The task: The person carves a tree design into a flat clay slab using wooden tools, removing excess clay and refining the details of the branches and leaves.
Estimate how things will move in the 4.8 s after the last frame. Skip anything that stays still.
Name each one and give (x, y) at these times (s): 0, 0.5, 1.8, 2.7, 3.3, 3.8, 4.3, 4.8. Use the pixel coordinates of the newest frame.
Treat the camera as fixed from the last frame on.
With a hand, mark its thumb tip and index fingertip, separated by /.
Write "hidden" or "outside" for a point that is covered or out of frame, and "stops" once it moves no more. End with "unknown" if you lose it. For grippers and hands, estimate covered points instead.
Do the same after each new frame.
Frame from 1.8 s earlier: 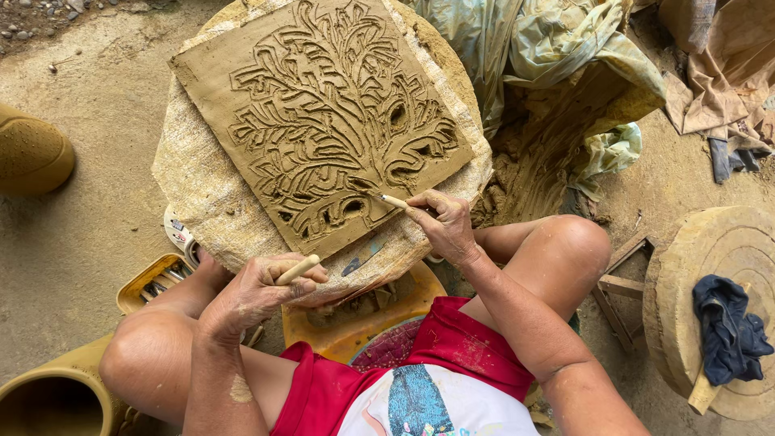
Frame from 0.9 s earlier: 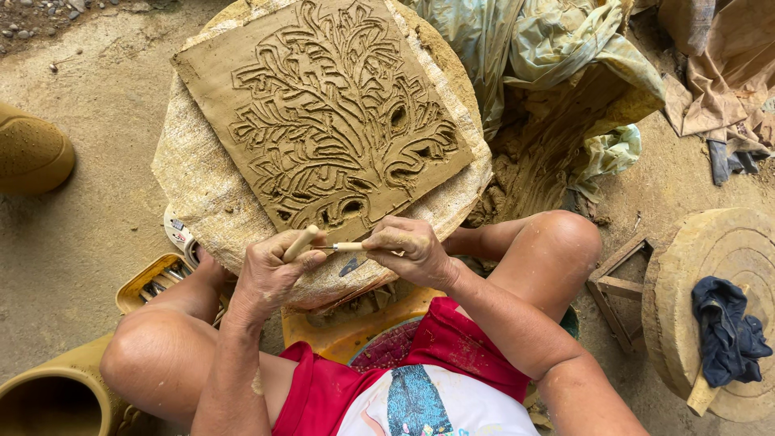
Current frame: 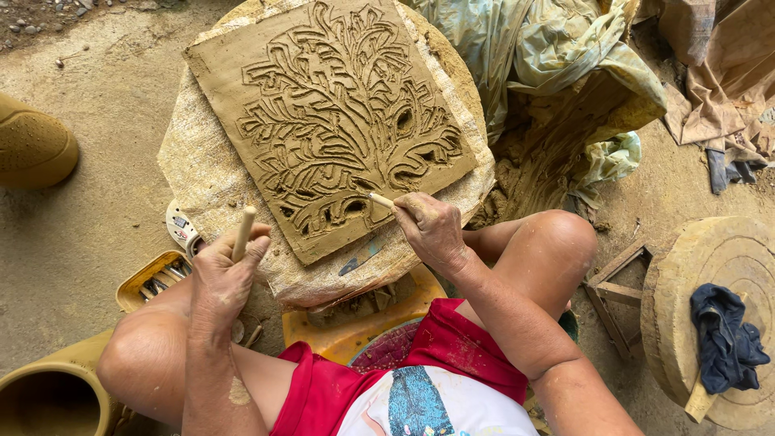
wooden-handled loop carving tool: (387, 203) (384, 191) (365, 104) (374, 117) stops
wooden-handled pointed carving knife: (243, 235) (250, 231) (239, 206) (383, 204) (382, 194) (402, 168) (399, 173) (396, 173)
left hand: (266, 242)/(266, 231) (258, 242)/(251, 237) (238, 207)/(263, 204) (346, 247)/(352, 238) (345, 239)/(341, 238) (357, 319)/(352, 314) (274, 263)/(228, 205) (282, 261)/(234, 209)
right hand: (395, 206)/(395, 202) (394, 193)/(391, 195) (382, 119)/(365, 98) (389, 189)/(379, 196) (386, 197)/(379, 190) (396, 169)/(396, 165) (376, 170)/(384, 174) (373, 167)/(379, 172)

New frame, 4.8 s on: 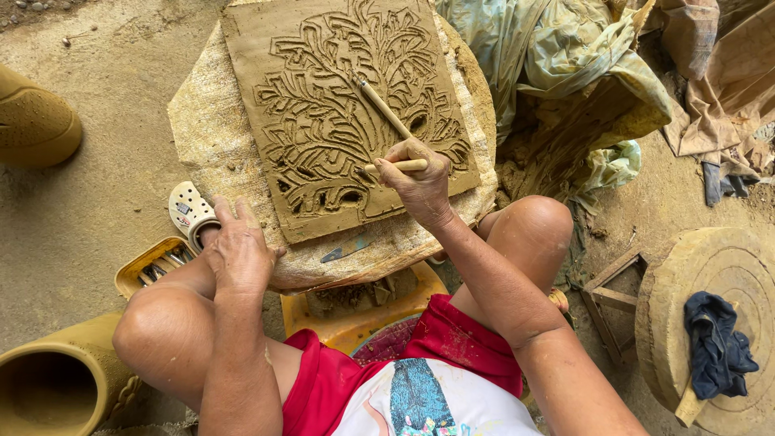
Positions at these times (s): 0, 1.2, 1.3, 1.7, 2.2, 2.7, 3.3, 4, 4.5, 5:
wooden-handled pointed carving knife: (401, 166) (391, 170) (390, 170) (391, 173) (385, 168) (381, 165) (397, 167) (393, 196) (397, 174) (388, 172)
left hand: (281, 251)/(235, 197) (285, 254)/(239, 200) (285, 254)/(238, 200) (282, 253)/(236, 199) (282, 252)/(236, 199) (283, 254)/(238, 199) (267, 237)/(234, 202) (349, 211)/(342, 205) (339, 292)/(345, 283) (341, 293)/(331, 282)
right hand: (379, 159)/(385, 165) (373, 162)/(386, 171) (373, 163)/(386, 172) (370, 164)/(383, 174) (366, 159)/(381, 169) (369, 158)/(382, 165) (377, 152)/(389, 167) (389, 187)/(390, 192) (379, 161)/(385, 173) (368, 163)/(378, 173)

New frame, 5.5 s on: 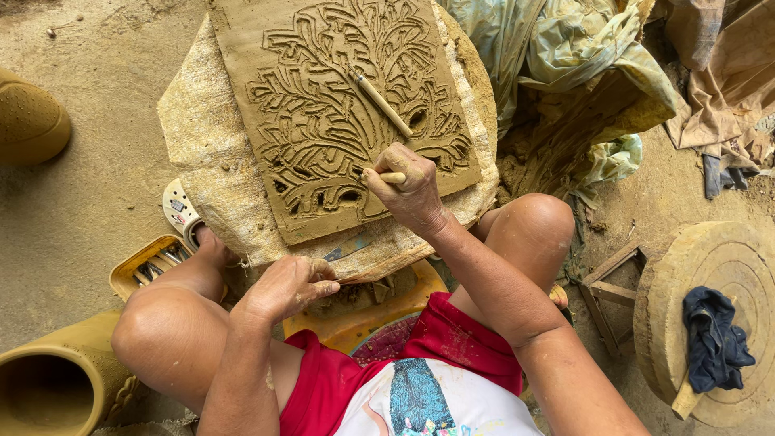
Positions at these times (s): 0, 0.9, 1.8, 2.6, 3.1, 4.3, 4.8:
wooden-handled pointed carving knife: (387, 178) (384, 182) (397, 198) (394, 177) (384, 185) (371, 191) (405, 203)
left hand: (338, 289)/(330, 278) (332, 283)/(325, 276) (355, 227)/(351, 221) (351, 279)/(340, 265) (352, 280)/(338, 269) (352, 280)/(338, 266) (343, 248)/(341, 240)
right hand: (369, 169)/(383, 178) (367, 176)/(384, 182) (385, 187)/(392, 193) (372, 180)/(381, 175) (371, 184)/(375, 180) (364, 184)/(368, 185) (388, 207)/(401, 213)

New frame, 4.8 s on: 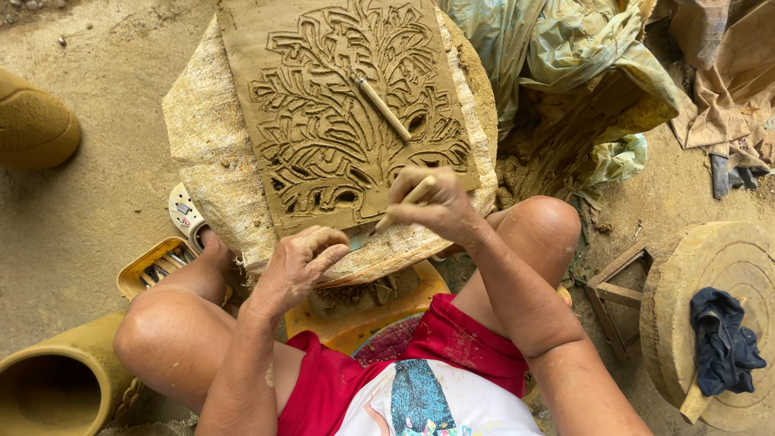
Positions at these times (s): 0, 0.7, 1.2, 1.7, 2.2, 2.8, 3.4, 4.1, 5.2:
wooden-handled pointed carving knife: (404, 203) (414, 195) (417, 163) (427, 148) (429, 143) (409, 165) (414, 158) (408, 166) (406, 167)
left hand: (344, 249)/(342, 242) (362, 254)/(356, 253) (368, 283)/(342, 290) (303, 237)/(309, 233) (257, 235)/(234, 217) (268, 235)/(225, 199) (283, 249)/(225, 182) (290, 254)/(228, 189) (291, 252)/(229, 188)
right hand: (388, 208)/(401, 214) (410, 193)/(412, 195) (398, 161)/(401, 159) (413, 148)/(415, 144) (413, 146)/(415, 136) (387, 165)/(386, 164) (388, 156)/(391, 160) (382, 161)/(388, 167) (381, 162)/(390, 168)

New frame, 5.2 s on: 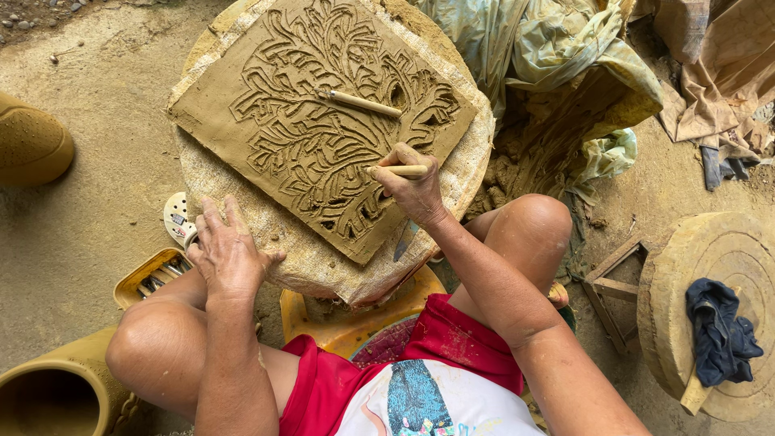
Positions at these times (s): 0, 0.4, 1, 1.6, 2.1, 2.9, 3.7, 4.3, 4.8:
wooden-handled pointed carving knife: (398, 171) (400, 175) (409, 178) (417, 177) (417, 177) (419, 182) (423, 152) (402, 164) (396, 168)
left hand: (288, 258)/(225, 196) (289, 257)/(226, 197) (268, 238)/(241, 214) (265, 241)/(233, 219) (270, 246)/(230, 223) (261, 215)/(245, 219) (284, 234)/(280, 241) (287, 256)/(272, 237) (286, 257)/(273, 235)
right hand: (373, 166)/(382, 172) (375, 170)/(384, 177) (384, 171)/(393, 183) (394, 167)/(404, 181) (394, 168)/(404, 181) (388, 182)/(398, 187) (401, 157)/(399, 159) (389, 160)/(391, 165) (385, 168)/(386, 165)

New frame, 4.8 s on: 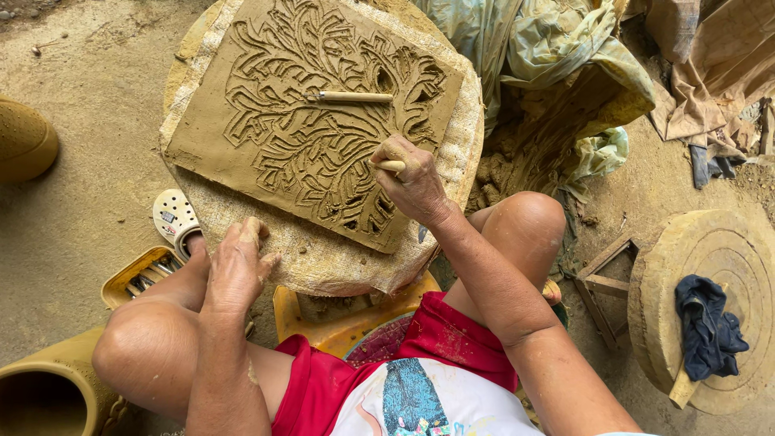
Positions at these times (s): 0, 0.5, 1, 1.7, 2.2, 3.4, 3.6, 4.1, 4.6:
wooden-handled pointed carving knife: (389, 165) (384, 166) (383, 165) (393, 147) (413, 138) (458, 140) (466, 138) (468, 143) (470, 151)
clay slab with carved tree: (316, 114) (316, 114) (316, 114) (316, 114) (316, 114) (316, 114) (324, 115) (323, 117) (343, 116)
left hand: (277, 257)/(263, 234) (276, 258)/(264, 236) (276, 260)/(264, 237) (279, 259)/(266, 237) (280, 256)/(266, 243) (308, 286)/(290, 288) (301, 273)/(277, 288) (242, 232)/(233, 263) (225, 211)/(214, 230)
right hand: (378, 165)/(378, 162) (375, 163)/(379, 168) (371, 161)/(375, 164) (378, 147)/(385, 157) (401, 132)/(408, 139) (449, 137)/(451, 133) (451, 136)/(456, 127) (449, 141)/(454, 134) (447, 150)/(452, 144)

